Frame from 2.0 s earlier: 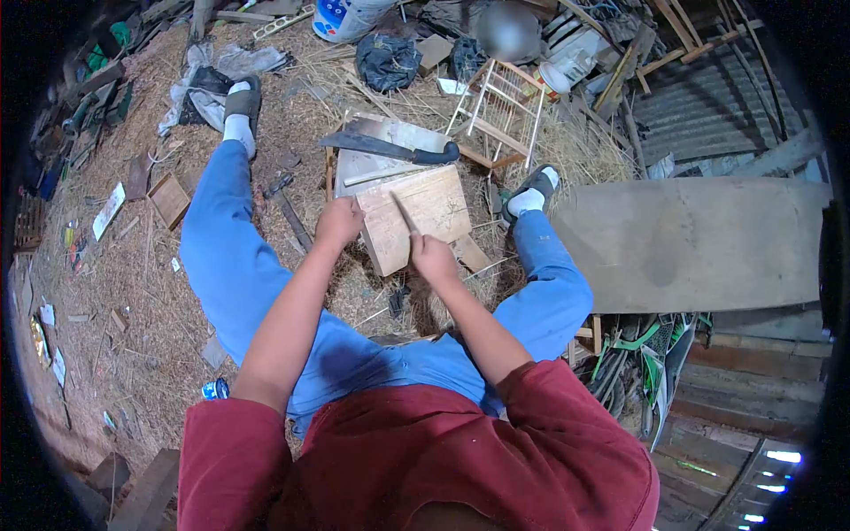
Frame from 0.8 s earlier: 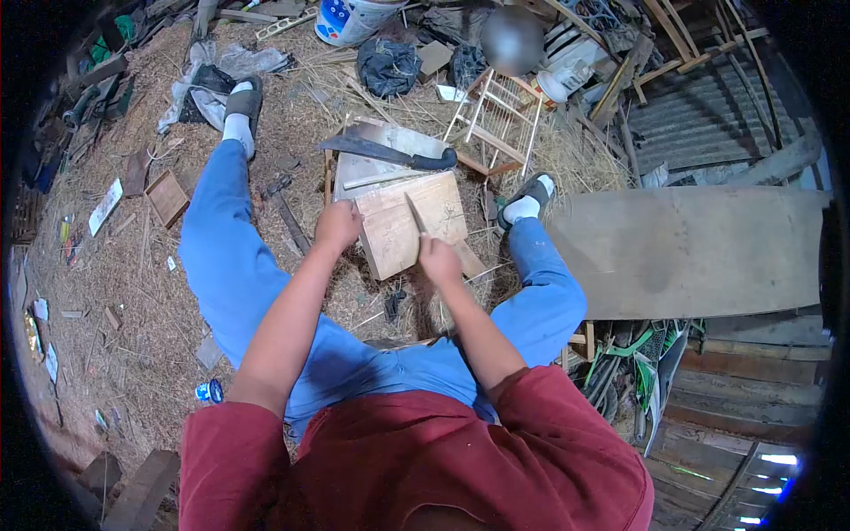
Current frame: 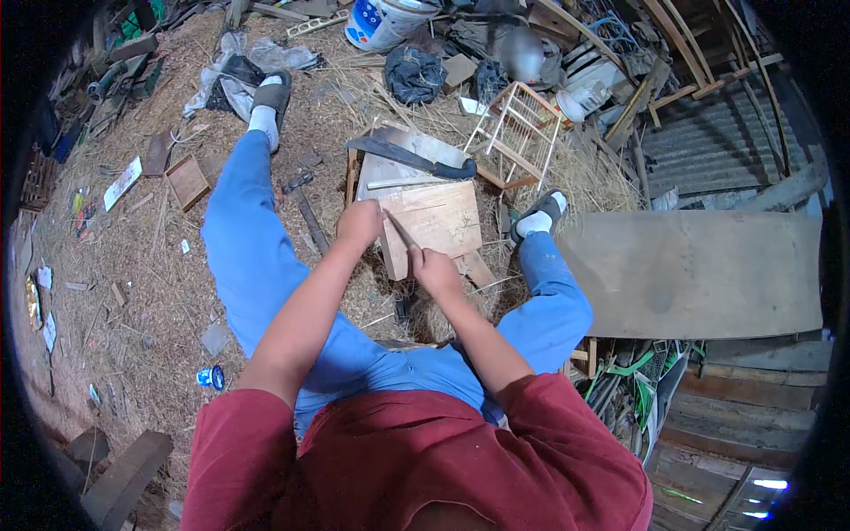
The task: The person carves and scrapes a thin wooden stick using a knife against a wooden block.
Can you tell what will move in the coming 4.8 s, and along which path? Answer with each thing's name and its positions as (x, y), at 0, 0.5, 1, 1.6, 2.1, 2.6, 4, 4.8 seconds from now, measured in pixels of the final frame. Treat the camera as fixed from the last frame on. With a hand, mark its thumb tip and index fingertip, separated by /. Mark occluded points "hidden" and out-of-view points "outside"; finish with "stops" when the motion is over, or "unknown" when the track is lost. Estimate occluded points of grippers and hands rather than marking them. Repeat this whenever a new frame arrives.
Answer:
black-handled knife: (405, 238) (450, 228) (444, 232) (446, 227) (442, 234) (514, 185) (514, 189) (528, 157)
thin wooden stick: (420, 200) (421, 206) (418, 205) (423, 206) (422, 205) (446, 207) (510, 218) (487, 175)
left hand: (383, 215)/(374, 215) (383, 217)/(375, 216) (384, 217)/(376, 216) (384, 214)/(378, 212) (384, 213)/(377, 212) (396, 217)/(391, 218) (493, 223)/(491, 226) (468, 207)/(470, 210)
right hand: (416, 247)/(424, 262) (450, 240)/(452, 256) (439, 242)/(444, 254) (444, 239)/(446, 255) (442, 240)/(445, 255) (507, 200)/(488, 220) (521, 221)/(530, 229) (536, 182)/(536, 200)

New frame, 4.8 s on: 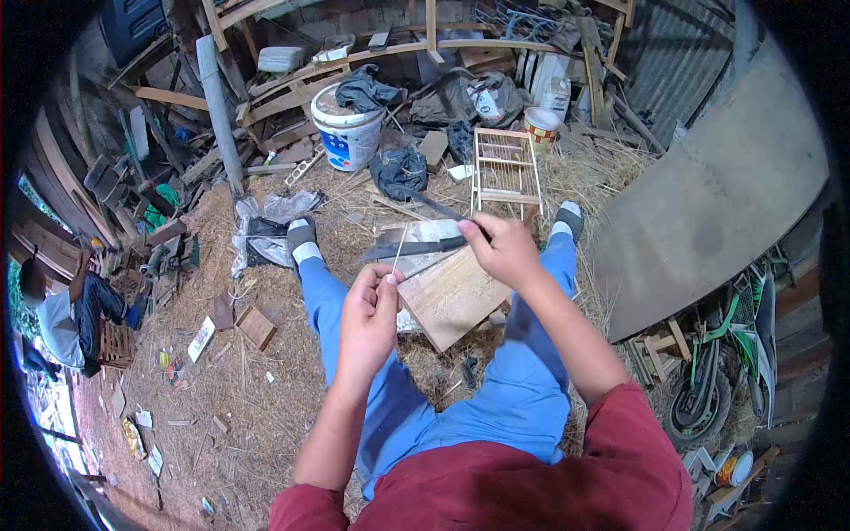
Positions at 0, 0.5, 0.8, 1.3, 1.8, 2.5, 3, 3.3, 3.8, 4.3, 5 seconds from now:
black-handled knife: (444, 211) (410, 247) (409, 239) (395, 200) (413, 169) (483, 93) (523, 137) (543, 157) (567, 166) (579, 183) (507, 212)
thin wooden stick: (400, 248) (403, 235) (390, 246) (383, 244) (401, 247) (419, 194) (453, 194) (472, 201) (487, 198) (439, 212) (455, 246)
left hand: (395, 278)/(402, 278) (392, 263)/(404, 267) (386, 271)/(396, 273) (374, 271)/(377, 276) (390, 275)/(395, 278) (381, 251)/(382, 247) (386, 235)/(384, 236) (390, 237)/(387, 236) (421, 229)/(417, 214) (360, 218)/(367, 218) (412, 244)/(424, 256)
right hand: (457, 227)/(476, 238) (426, 258)/(451, 258) (424, 243)/(448, 246) (406, 228)/(413, 250) (406, 223)/(409, 228) (456, 133)/(463, 141) (493, 174)/(494, 186) (504, 184)/(504, 197) (523, 188)/(520, 198) (536, 205)/(535, 213) (488, 242)/(489, 247)

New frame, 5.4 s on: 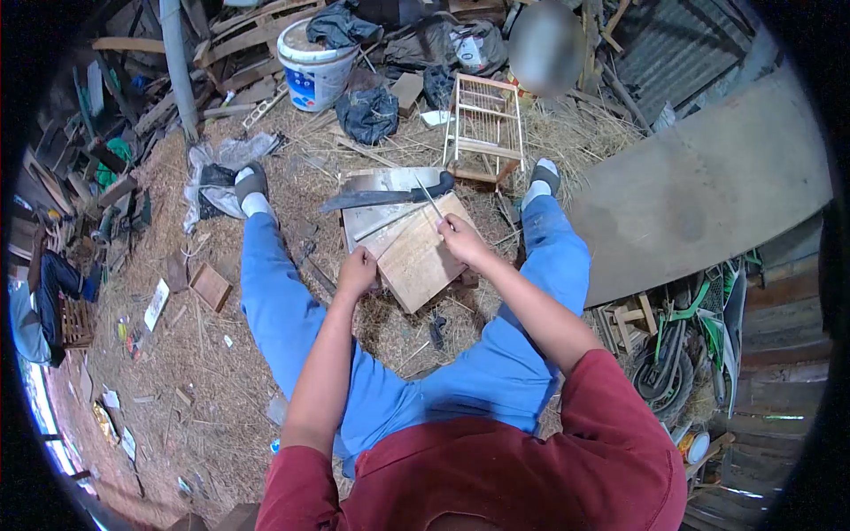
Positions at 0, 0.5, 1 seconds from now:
black-handled knife: (434, 207) (436, 234) (421, 249)
right hand: (438, 221)/(439, 232) (438, 243)/(440, 250) (430, 260)/(431, 264)

